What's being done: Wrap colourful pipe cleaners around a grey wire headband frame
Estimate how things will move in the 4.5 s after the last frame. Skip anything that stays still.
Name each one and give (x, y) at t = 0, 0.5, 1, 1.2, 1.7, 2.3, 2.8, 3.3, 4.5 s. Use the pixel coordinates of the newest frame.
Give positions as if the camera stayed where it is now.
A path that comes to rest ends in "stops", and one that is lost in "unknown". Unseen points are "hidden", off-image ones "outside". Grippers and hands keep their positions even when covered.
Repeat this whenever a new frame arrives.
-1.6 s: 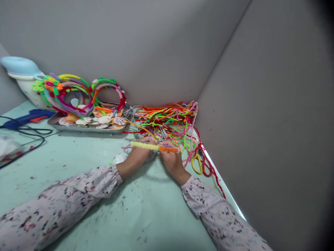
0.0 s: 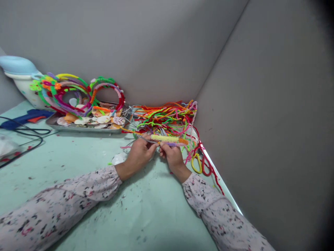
wire headband partly wrapped in yellow, orange and purple: (166, 140) (166, 140) (165, 142) (164, 141) (163, 141) (160, 135) (158, 133) stops
light orange pipe cleaner: (135, 132) (132, 134) (123, 149) stops

